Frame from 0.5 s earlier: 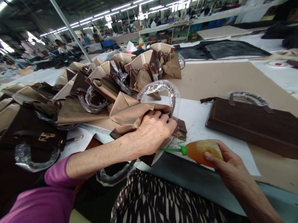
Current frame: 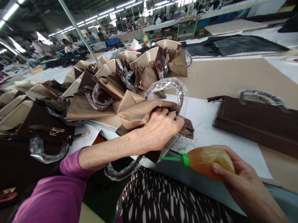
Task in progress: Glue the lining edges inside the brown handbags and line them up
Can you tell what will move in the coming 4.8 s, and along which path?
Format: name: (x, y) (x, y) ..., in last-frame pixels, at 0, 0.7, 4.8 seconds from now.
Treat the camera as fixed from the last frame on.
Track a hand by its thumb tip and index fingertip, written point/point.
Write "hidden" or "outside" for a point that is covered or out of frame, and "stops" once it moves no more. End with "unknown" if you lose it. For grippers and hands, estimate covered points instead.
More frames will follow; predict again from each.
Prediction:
left hand: (165, 127)/(173, 126) (167, 125)/(172, 124) (223, 98)/(221, 98)

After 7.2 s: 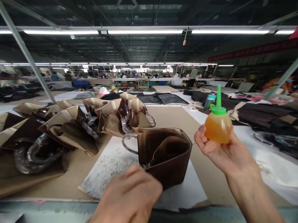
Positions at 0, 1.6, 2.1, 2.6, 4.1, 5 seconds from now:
glue squeeze bottle with green nozzle: (218, 125) (186, 122) (188, 124) (187, 125) (206, 148) (204, 147)
brown handbag with wrapped handles: (163, 156) hidden (160, 163) (163, 162) (133, 175) (134, 176)
right hand: (225, 125)/(211, 119) (193, 118)/(185, 116) (194, 120)/(186, 117) (194, 121)/(185, 118) (206, 150)/(213, 135) (204, 154)/(208, 138)

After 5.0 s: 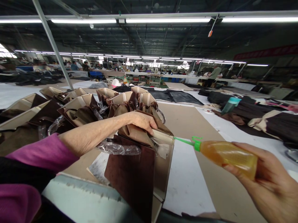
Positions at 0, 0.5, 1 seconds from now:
glue squeeze bottle with green nozzle: (227, 157) (224, 163) (217, 181)
right hand: (227, 165)/(234, 147) (223, 167)/(228, 153) (219, 184)/(218, 170)

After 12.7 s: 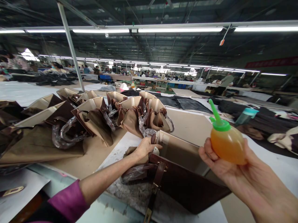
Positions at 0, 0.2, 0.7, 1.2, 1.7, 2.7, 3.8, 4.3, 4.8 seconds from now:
glue squeeze bottle with green nozzle: (227, 143) (227, 141) (255, 173) (259, 194) (247, 185) (247, 191) (228, 209) (215, 222) outside
brown handbag with wrapped handles: (182, 173) (181, 173) (161, 181) (146, 182) (147, 183) (148, 181) hidden hidden hidden
left hand: (165, 147)/(161, 147) (164, 145)/(158, 147) (173, 132)/(170, 129) (169, 153)/(170, 148) (170, 154)/(169, 149) (170, 155)/(168, 149) unknown
right hand: (238, 141)/(219, 131) (237, 137)/(222, 129) (263, 170)/(245, 154) (261, 206)/(264, 181) (246, 194)/(253, 173) (245, 197)/(253, 181) (231, 215)/(230, 196) outside/(216, 207) outside/(203, 215)

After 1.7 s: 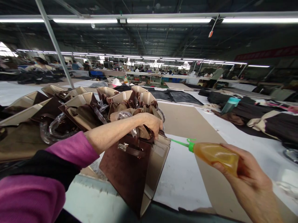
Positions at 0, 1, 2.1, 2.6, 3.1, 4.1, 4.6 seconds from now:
glue squeeze bottle with green nozzle: (215, 156) (215, 161) (201, 178) (193, 191) (184, 198) (179, 160) (175, 156)
brown handbag with wrapped handles: (136, 166) (136, 164) hidden hidden hidden (123, 159) (121, 164)
right hand: (213, 163)/(221, 146) (213, 166)/(220, 153) (203, 182)/(204, 168) (194, 195)/(195, 180) (183, 202)/(184, 187) (178, 161)/(181, 154) (174, 157)/(177, 151)

